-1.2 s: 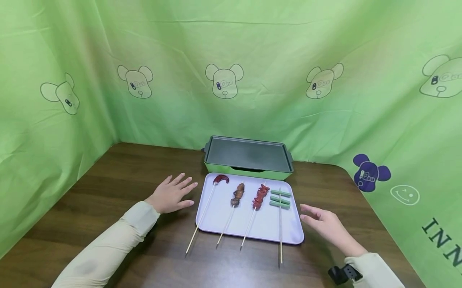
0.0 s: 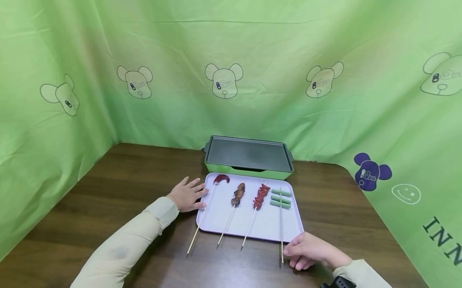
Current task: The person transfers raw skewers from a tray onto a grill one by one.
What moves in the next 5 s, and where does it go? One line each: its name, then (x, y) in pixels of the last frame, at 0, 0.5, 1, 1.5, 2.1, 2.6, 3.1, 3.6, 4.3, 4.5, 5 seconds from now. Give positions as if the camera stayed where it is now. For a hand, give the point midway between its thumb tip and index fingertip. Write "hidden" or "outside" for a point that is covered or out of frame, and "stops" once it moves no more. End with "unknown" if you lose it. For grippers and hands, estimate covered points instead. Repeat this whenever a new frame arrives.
green vegetable skewer: (281, 206) (281, 205) (280, 204) (279, 203) (284, 177) (280, 148) (281, 146) (274, 154) stops
right hand: (296, 255) (292, 252) (290, 252) (291, 245) (297, 222) (290, 182) (287, 175) (286, 177) (287, 195) (272, 224) (255, 254)

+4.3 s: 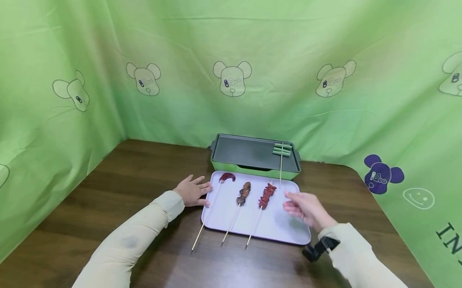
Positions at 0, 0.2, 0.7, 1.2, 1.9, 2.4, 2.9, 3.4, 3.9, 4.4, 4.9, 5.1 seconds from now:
red meat skewer: (263, 203) (263, 203) (263, 203) (264, 203) (263, 202) (262, 187) (268, 149) (268, 146) (265, 148) (263, 154) stops
right hand: (293, 196) (277, 225) (259, 254) (256, 239) (268, 230) (270, 221) (274, 183) (275, 176) (272, 172) (268, 174) (265, 172) (265, 177)

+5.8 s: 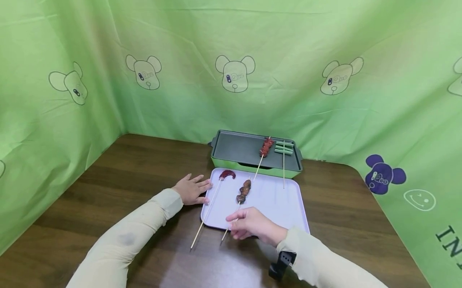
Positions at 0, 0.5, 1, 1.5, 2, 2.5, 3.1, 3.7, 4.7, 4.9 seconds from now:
brown meat skewer: (241, 198) (241, 198) (241, 198) (243, 198) (244, 197) (237, 192) (242, 160) (246, 149) stops
right hand: (238, 224) (237, 251) (230, 237) (236, 234) (244, 228) (242, 231) (248, 190) (248, 173) (249, 168) (247, 169)

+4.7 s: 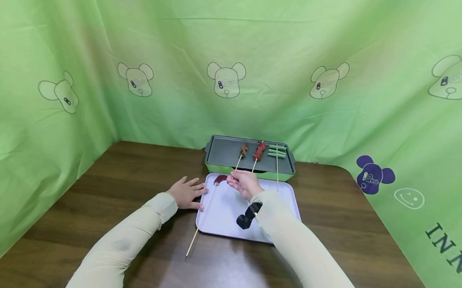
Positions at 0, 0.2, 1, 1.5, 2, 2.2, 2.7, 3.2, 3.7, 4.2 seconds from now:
curved dark red piece skewer: (216, 184) (216, 184) (216, 184) (216, 183) (216, 184) (217, 185) (219, 180) (208, 178) (211, 164) (219, 142)
right hand: (243, 172) (241, 173) (202, 250) (199, 242) (207, 237) (208, 239) (208, 240) (203, 240) (208, 223) (218, 187)

